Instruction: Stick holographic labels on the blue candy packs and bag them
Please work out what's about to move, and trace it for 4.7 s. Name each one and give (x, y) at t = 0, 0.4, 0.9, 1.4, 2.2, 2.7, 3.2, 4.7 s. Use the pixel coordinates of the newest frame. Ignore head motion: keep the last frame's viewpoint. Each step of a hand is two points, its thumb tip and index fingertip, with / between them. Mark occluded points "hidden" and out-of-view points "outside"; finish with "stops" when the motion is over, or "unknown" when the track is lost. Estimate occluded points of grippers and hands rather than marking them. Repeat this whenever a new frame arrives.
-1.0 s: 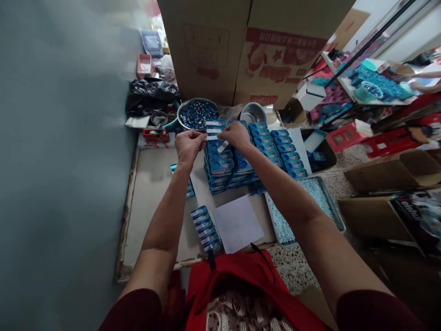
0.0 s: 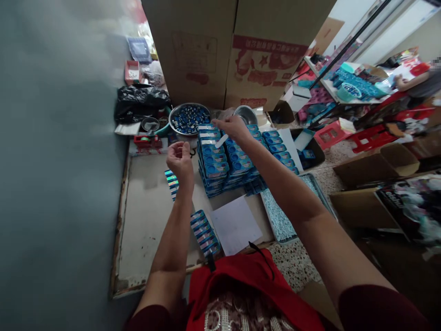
white label backing sheet: (236, 225) (236, 225) (236, 225) (236, 225) (236, 225) (239, 226) (251, 232) (240, 228)
holographic label strip: (221, 142) (214, 143) (206, 148) (207, 151) (209, 151) stops
left hand: (189, 141)/(185, 145) (208, 139)/(204, 148) (197, 145)/(195, 150) (199, 147)/(196, 152) (203, 187)/(199, 191) (242, 217)/(234, 200) (250, 210)/(248, 206) (239, 197)/(232, 199)
right hand: (212, 120)/(223, 132) (200, 114)/(214, 130) (215, 144)/(217, 137) (217, 148)/(218, 141) (223, 150)/(223, 147) (259, 240)/(264, 241) (265, 211)/(259, 208) (248, 198)/(250, 203)

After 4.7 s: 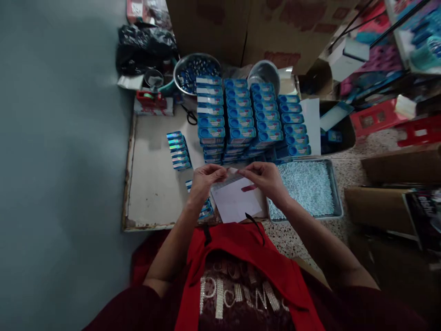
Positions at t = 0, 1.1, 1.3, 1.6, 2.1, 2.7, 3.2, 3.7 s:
holographic label strip: (231, 172) (209, 121) stops
holographic label strip: (249, 188) (222, 130) (208, 123) (190, 126) (194, 128) (203, 130) stops
left hand: (228, 167)/(224, 169) (201, 120)/(193, 127) (180, 121)/(180, 126) (189, 125)/(193, 135) (196, 126)/(189, 134) (205, 130)/(200, 138) (189, 111)/(194, 94) (187, 98)/(192, 82)
right hand: (236, 169)/(241, 175) (219, 115)/(229, 118) (203, 92)/(217, 107) (184, 95)/(202, 109) (208, 129)/(217, 121) (216, 129)/(229, 130) (230, 110)/(223, 94) (222, 113)/(217, 92)

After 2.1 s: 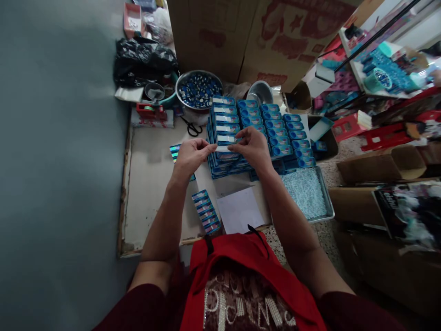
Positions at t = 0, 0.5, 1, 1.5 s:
left hand: (220, 145)/(212, 152) (223, 146)/(215, 154) (204, 128)/(209, 112) (203, 116)/(207, 102)
right hand: (229, 146)/(236, 139) (233, 146)/(246, 146) (247, 129)/(238, 114) (237, 131)/(232, 112)

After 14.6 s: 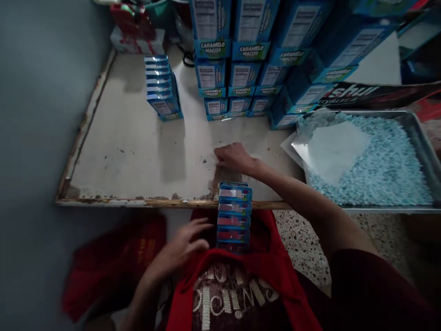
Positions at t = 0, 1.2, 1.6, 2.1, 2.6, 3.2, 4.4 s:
bundle of blue candy packs: (234, 217) (234, 217) (231, 214) (235, 211) (232, 207) stops
clear plastic bag: (229, 173) (231, 163) (229, 171) (233, 171) (232, 173) (234, 173) (242, 157)
left hand: (212, 236)/(213, 221) (216, 175)/(216, 180) (212, 182)/(214, 184) (214, 184)/(216, 189) (211, 194)/(218, 193) (213, 193)/(213, 191) (214, 190)/(216, 190)
right hand: (219, 160)/(219, 159) (246, 181)/(245, 183) (249, 185)/(246, 186) (259, 193)/(251, 191) (253, 202)/(245, 201) (252, 212)/(246, 210) (252, 192)/(249, 189)

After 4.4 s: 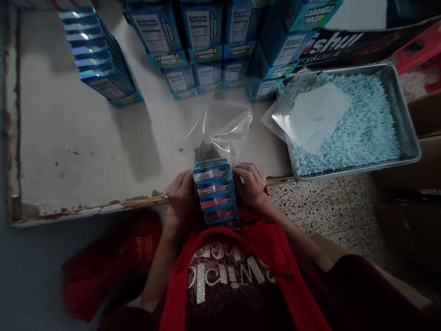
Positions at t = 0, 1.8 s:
bundle of blue candy packs: (216, 193) (232, 203)
clear plastic bag: (219, 138) (237, 188)
right hand: (235, 175)/(231, 173) (254, 240)/(250, 210)

